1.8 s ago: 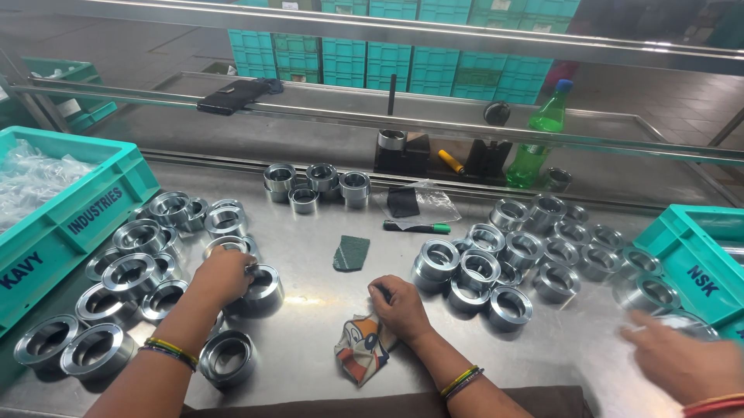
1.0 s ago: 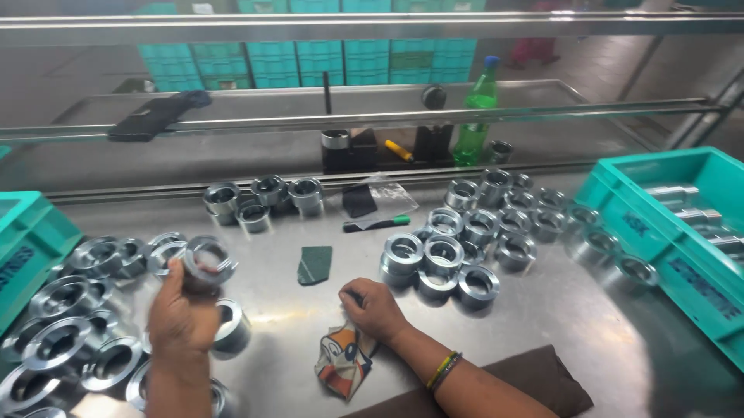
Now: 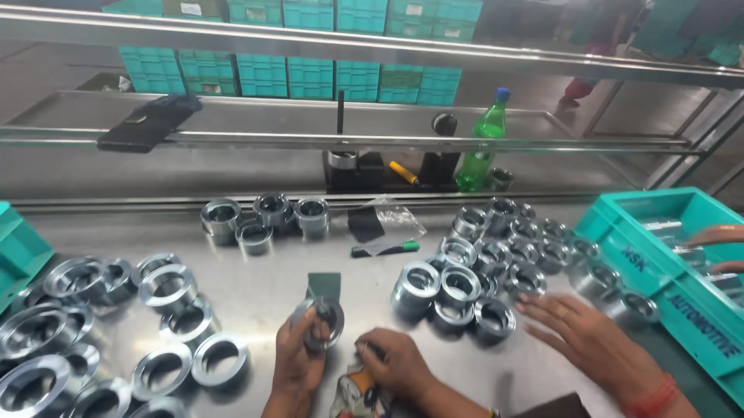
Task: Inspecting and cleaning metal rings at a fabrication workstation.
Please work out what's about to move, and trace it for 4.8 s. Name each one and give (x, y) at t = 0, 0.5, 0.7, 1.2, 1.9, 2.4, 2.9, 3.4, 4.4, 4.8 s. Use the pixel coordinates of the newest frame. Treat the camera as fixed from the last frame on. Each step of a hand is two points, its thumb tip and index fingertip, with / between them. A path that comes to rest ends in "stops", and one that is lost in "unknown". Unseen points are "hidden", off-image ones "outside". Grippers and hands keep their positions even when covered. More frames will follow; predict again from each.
shiny metal ring: (319, 323) (320, 326) (312, 319) (317, 312) (357, 306) (365, 305) (364, 311) (362, 312) (298, 303) (303, 301)
green scouring pad: (324, 286) (324, 286) (324, 286) (324, 286) (324, 286) (324, 286) (324, 286) (324, 286) (337, 318) (348, 324)
left hand: (311, 313)/(315, 319) (302, 303)/(308, 311) (288, 298)/(294, 312) (295, 292)/(305, 299) (368, 332)/(360, 302) (366, 341)/(365, 299) (363, 344)/(365, 302) (364, 339)/(359, 296) (317, 311)/(308, 305) (317, 314)/(312, 301)
right hand: (362, 350)/(360, 346) (362, 344)/(364, 344) (369, 325)/(369, 336) (359, 316)/(364, 326) (371, 305)/(354, 303) (383, 290)/(361, 299) (383, 291)/(358, 310) (381, 291)/(354, 318) (336, 346)/(339, 314) (343, 351)/(353, 322)

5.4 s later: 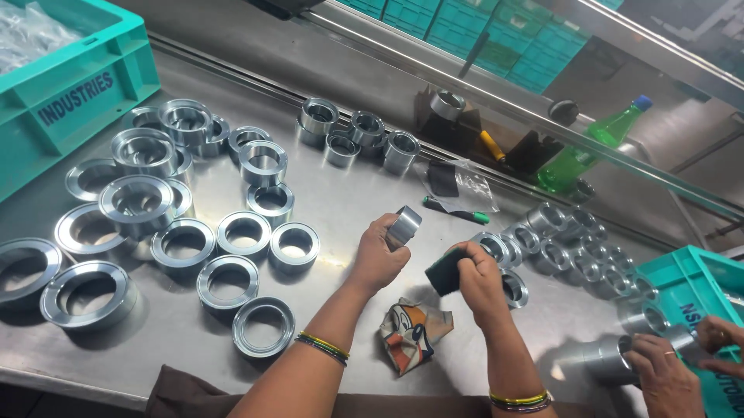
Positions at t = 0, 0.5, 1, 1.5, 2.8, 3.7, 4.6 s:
shiny metal ring: (403, 226) (399, 224) (386, 217) (387, 213) (379, 172) stops
shiny metal ring: (294, 247) (294, 247) (294, 247) (294, 247) hidden (432, 259) (439, 258)
green scouring pad: (446, 272) (435, 282) (410, 282) (410, 287) hidden hidden hidden
left hand: (405, 248)/(406, 225) (404, 243)/(399, 226) (402, 218)/(394, 216) (360, 208)/(386, 215) (394, 214)/(387, 198) (430, 283)/(440, 256) (431, 284)/(432, 255)
right hand: (463, 263)/(449, 257) (448, 269)/(430, 263) (398, 251)/(401, 223) (383, 235)/(385, 227) (390, 267)/(393, 252) (456, 248)/(426, 242) (446, 256)/(441, 233)

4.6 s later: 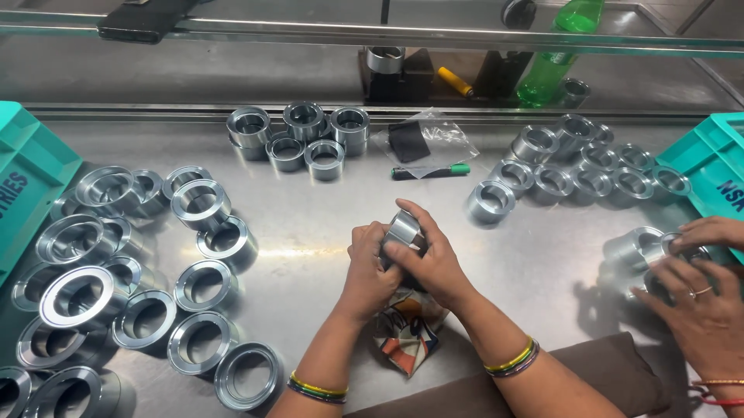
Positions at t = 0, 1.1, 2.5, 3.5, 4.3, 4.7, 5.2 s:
shiny metal ring: (403, 232) (406, 236) (356, 235) (432, 213) (454, 206) stops
shiny metal ring: (201, 204) (201, 204) (201, 204) (201, 204) (352, 222) (416, 225) (370, 221)
left hand: (403, 263)/(395, 232) (399, 272)/(401, 233) (322, 225)/(365, 213) (326, 236)/(264, 217) (362, 226)/(352, 230) (413, 255)/(404, 223) (388, 236)/(374, 219)
right hand: (402, 234)/(397, 207) (423, 212)/(393, 224) (380, 254)/(371, 232) (431, 224)/(430, 207) (417, 226)/(412, 219) (408, 232)/(413, 202) (405, 242)/(413, 221)

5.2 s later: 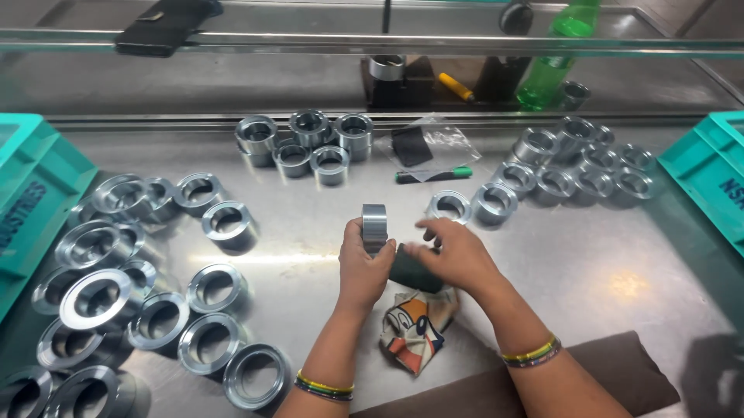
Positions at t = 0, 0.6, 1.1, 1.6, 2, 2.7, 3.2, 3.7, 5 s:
shiny metal ring: (374, 225) (372, 233) (408, 252) (414, 255) (409, 254) (399, 253) (397, 259) (396, 264) (406, 240)
green scouring pad: (414, 268) (423, 241) (450, 242) hidden hidden hidden hidden hidden (436, 220)
left hand: (392, 240)/(379, 224) (396, 245)/(379, 236) (403, 275)/(406, 248) (413, 276)/(410, 242) (421, 262)/(409, 232) (416, 260)/(405, 229) (414, 255)/(406, 226) (409, 263)/(397, 231) (416, 263)/(402, 230)
right hand: (409, 246)/(417, 225) (435, 223)/(435, 217) (450, 216)/(441, 215) (399, 201)/(390, 208) (385, 234)/(371, 210) (379, 239)/(362, 207) (369, 257)/(355, 221) (376, 233)/(374, 198) (418, 246)/(408, 226)

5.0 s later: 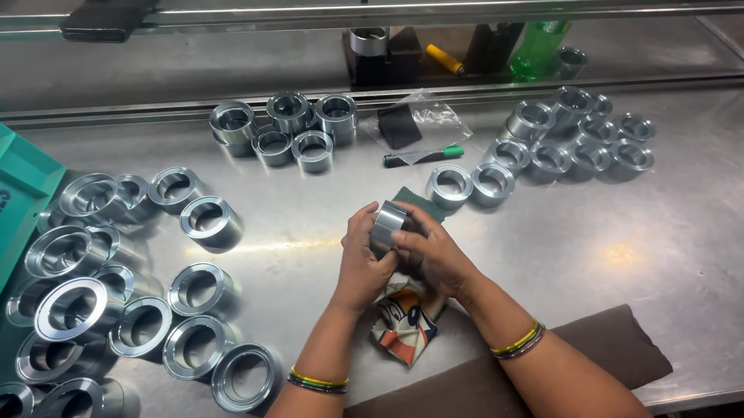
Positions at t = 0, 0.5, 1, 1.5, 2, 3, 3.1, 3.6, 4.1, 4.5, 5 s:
shiny metal ring: (389, 225) (379, 225) (409, 241) (399, 249) (405, 238) (401, 234) (401, 233) (380, 218) (391, 219) stops
green scouring pad: (418, 203) (406, 211) (448, 219) hidden hidden hidden hidden (421, 205) stops
left hand: (401, 249)/(384, 214) (388, 248)/(377, 216) (403, 264)/(406, 232) (398, 259)/(398, 231) (402, 259)/(397, 226) (407, 235)/(401, 223) (401, 251)/(394, 220) (386, 240)/(376, 206) (400, 248)/(384, 208) stops
right hand: (400, 233)/(390, 210) (400, 240)/(410, 198) (446, 195)/(428, 200) (378, 184)/(367, 189) (387, 189)/(374, 186) (360, 232)/(352, 192) (382, 192)/(377, 175) (434, 169)/(415, 170) (394, 235)/(390, 200) (411, 208)/(383, 216) (390, 240)/(390, 199)

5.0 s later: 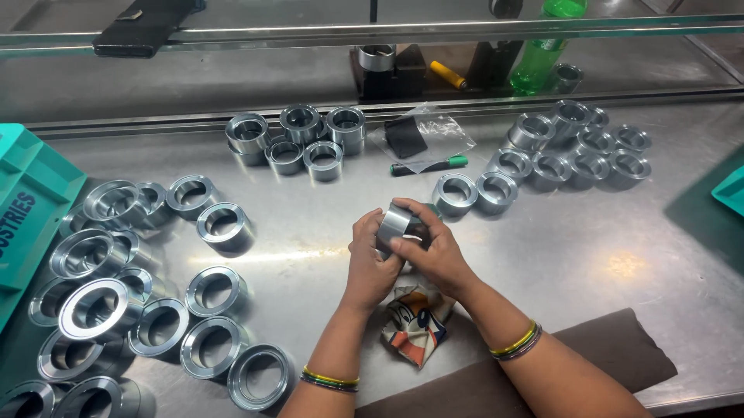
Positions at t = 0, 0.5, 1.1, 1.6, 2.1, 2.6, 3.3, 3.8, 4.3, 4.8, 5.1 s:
shiny metal ring: (395, 225) (398, 221) (384, 223) (356, 231) (388, 242) (415, 262) (525, 218) stops
shiny metal ring: (224, 228) (224, 228) (224, 228) (224, 228) (224, 228) (224, 228) (324, 234) (390, 219) (405, 230) stops
left hand: (404, 248)/(390, 215) (400, 252)/(395, 217) (341, 216)/(368, 219) (323, 222)/(367, 208) (329, 218)/(388, 218) (375, 213)/(407, 227) (349, 245)/(334, 245) (402, 240)/(393, 219) (406, 256)/(405, 226) stops
right hand: (396, 244)/(395, 206) (405, 234)/(398, 200) (414, 218)/(403, 223) (386, 268)/(367, 252) (401, 283)/(380, 255) (422, 306)/(415, 283) (427, 225)/(428, 214) (429, 210)/(395, 231) (424, 211)/(400, 222) (403, 244)/(400, 210) (405, 243)/(402, 208)

